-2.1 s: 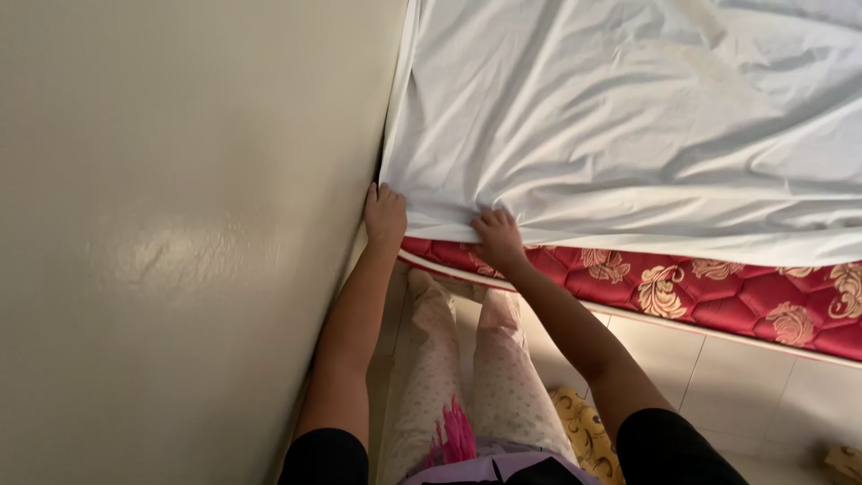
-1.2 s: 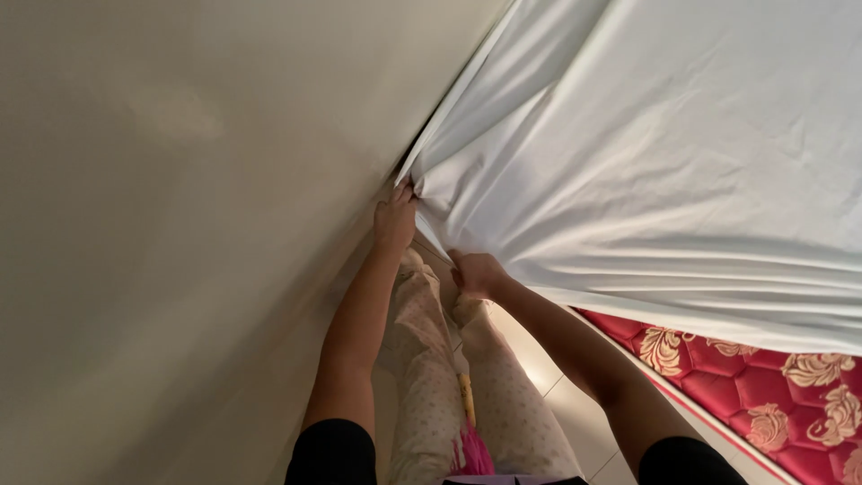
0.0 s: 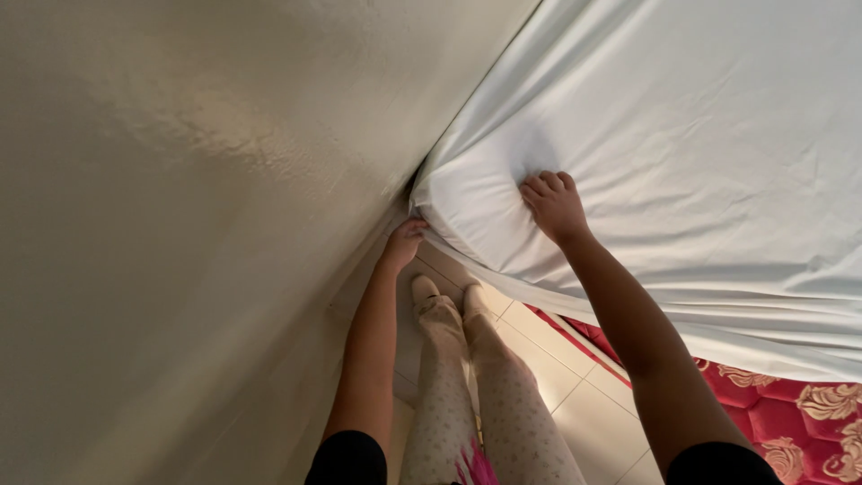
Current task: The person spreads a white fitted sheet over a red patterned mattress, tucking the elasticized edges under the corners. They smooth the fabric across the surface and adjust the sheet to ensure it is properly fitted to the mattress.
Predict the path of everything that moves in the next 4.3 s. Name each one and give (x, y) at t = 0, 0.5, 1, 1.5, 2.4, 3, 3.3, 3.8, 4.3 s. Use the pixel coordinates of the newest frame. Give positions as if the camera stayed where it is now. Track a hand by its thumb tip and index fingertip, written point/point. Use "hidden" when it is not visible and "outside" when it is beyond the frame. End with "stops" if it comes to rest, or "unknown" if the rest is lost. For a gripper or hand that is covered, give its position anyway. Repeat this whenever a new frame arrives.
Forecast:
white fitted sheet: (660, 182) (679, 188) (682, 186) (678, 173) (718, 156) (726, 144) (731, 144) (710, 170) (714, 209)
left hand: (421, 237)/(427, 225) (394, 217)/(382, 224) (396, 197)/(388, 201) (403, 213)/(398, 221) (458, 264)/(443, 266) (410, 178)/(406, 181) (409, 173)/(407, 165) (477, 284)/(484, 289) (497, 329)/(466, 326)
right hand: (529, 201)/(522, 188) (522, 206)/(508, 194) (533, 208)/(537, 205) (523, 216)/(522, 197) (569, 222)/(564, 217) (569, 229)/(564, 217) (568, 211)/(563, 196) (580, 252)/(577, 223) (597, 261)/(595, 240)

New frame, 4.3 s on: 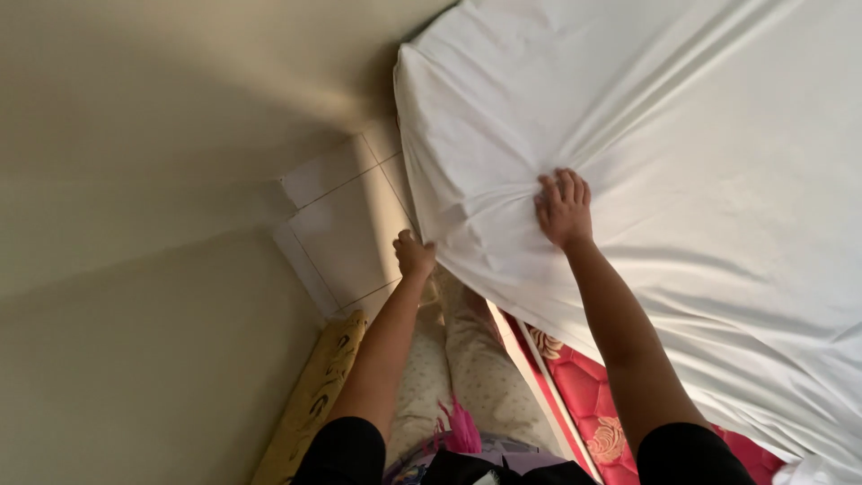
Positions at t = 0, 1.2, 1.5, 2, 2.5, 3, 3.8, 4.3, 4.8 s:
white fitted sheet: (653, 189) (727, 269) (726, 293) (718, 341) (721, 371) (731, 415) (706, 466) outside outside
left hand: (432, 243)/(406, 232) (558, 354)/(570, 329) (563, 355)/(559, 346) (538, 388)/(546, 381) (564, 399)/(564, 387) outside outside outside outside
right hand: (537, 199)/(543, 178) (602, 373)/(614, 334) (616, 361)/(614, 344) (642, 430)/(634, 411) (710, 484)/(711, 471) outside outside outside outside

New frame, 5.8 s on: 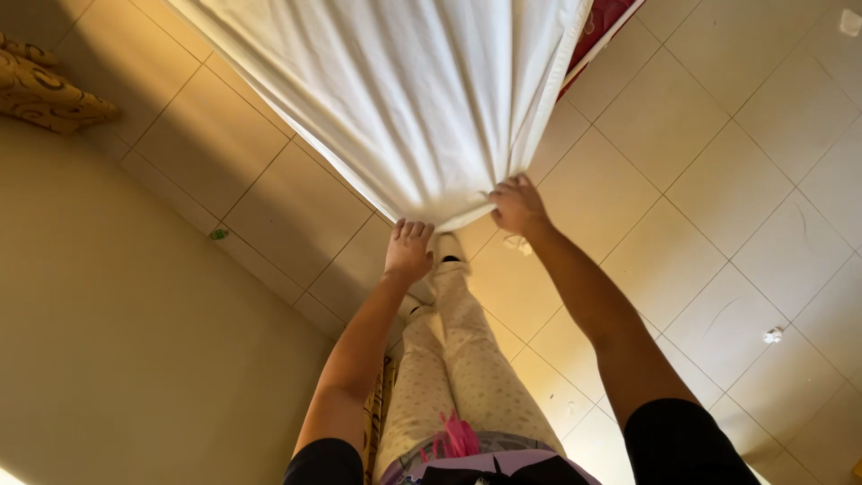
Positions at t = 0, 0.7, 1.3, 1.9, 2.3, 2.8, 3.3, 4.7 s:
white fitted sheet: (411, 88) (445, 84) outside outside outside outside outside outside
left hand: (431, 253)/(430, 225) (445, 250)/(444, 221) (591, 118)/(595, 91) outside outside outside outside outside
right hand: (497, 213)/(497, 203) (567, 185)/(562, 157) (674, 115)/(685, 77) (686, 2)/outside outside outside outside outside

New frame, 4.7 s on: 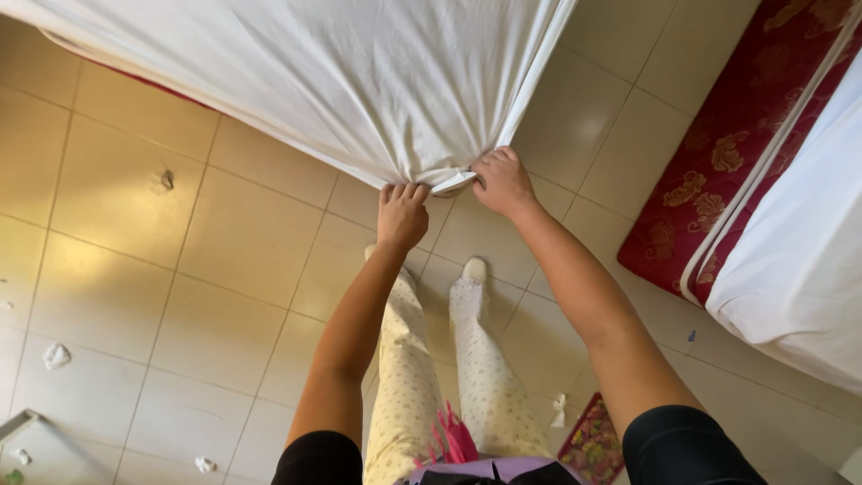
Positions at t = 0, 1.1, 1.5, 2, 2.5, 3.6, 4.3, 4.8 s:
white fitted sheet: (370, 67) (389, 120) (389, 127) (382, 134) (374, 131) outside outside outside
left hand: (421, 206)/(425, 191) (420, 207)/(426, 190) (410, 200)/(401, 191) (415, 193)/(419, 190) (424, 194)/(419, 194) (273, 202)/(272, 185) outside outside
right hand: (476, 181)/(475, 169) (475, 198)/(466, 187) (468, 178)/(467, 170) (464, 184)/(462, 185) (454, 182)/(458, 177) (353, 186)/(383, 148) (171, 109)/(177, 112) outside

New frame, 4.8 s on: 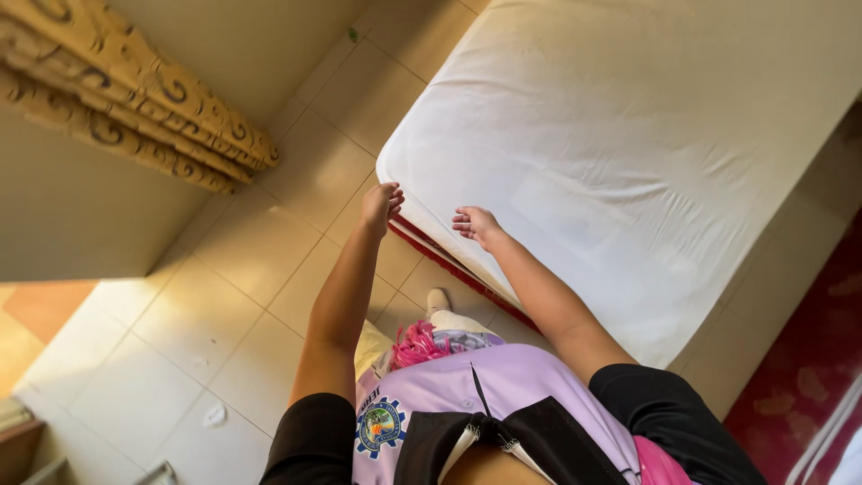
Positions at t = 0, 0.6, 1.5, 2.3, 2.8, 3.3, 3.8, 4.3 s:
white fitted sheet: (606, 155) (519, 184) (472, 185) (469, 189) (462, 180) stops
left hand: (393, 184)/(397, 182) (351, 143)/(354, 149) (386, 173)/(388, 181) (382, 182)/(387, 179) (385, 189)/(386, 198) (387, 183)/(384, 188) (380, 155)/(377, 155) (384, 146)/(386, 147)
right hand: (459, 207)/(456, 211) (410, 195)/(407, 198) (400, 190)/(398, 192) (405, 197)/(401, 200) (398, 197)/(393, 199) (392, 190)/(391, 195) (439, 226)/(437, 229) (454, 221)/(447, 225)

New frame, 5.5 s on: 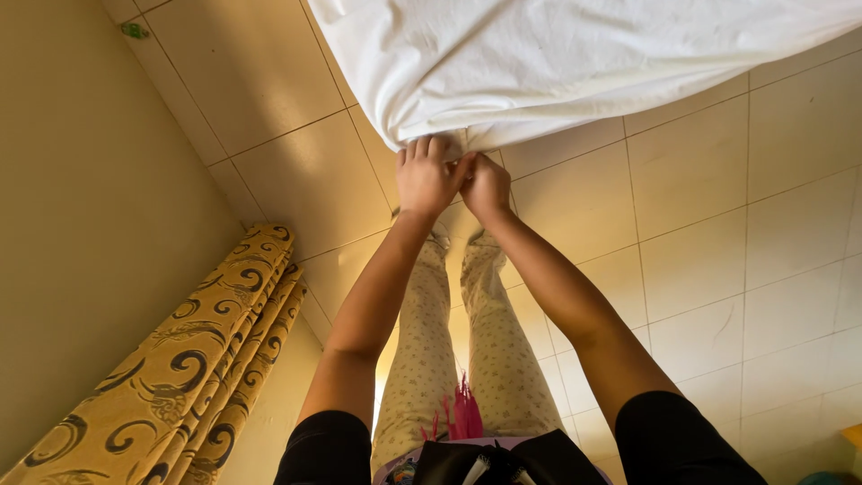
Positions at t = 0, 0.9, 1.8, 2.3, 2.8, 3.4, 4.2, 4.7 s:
white fitted sheet: (539, 61) (584, 19) outside outside hidden hidden hidden hidden
left hand: (466, 152)/(448, 149) (452, 203)/(442, 151) outside outside unknown
right hand: (456, 164)/(464, 165) (502, 171)/(493, 172) (852, 64)/outside outside outside unknown

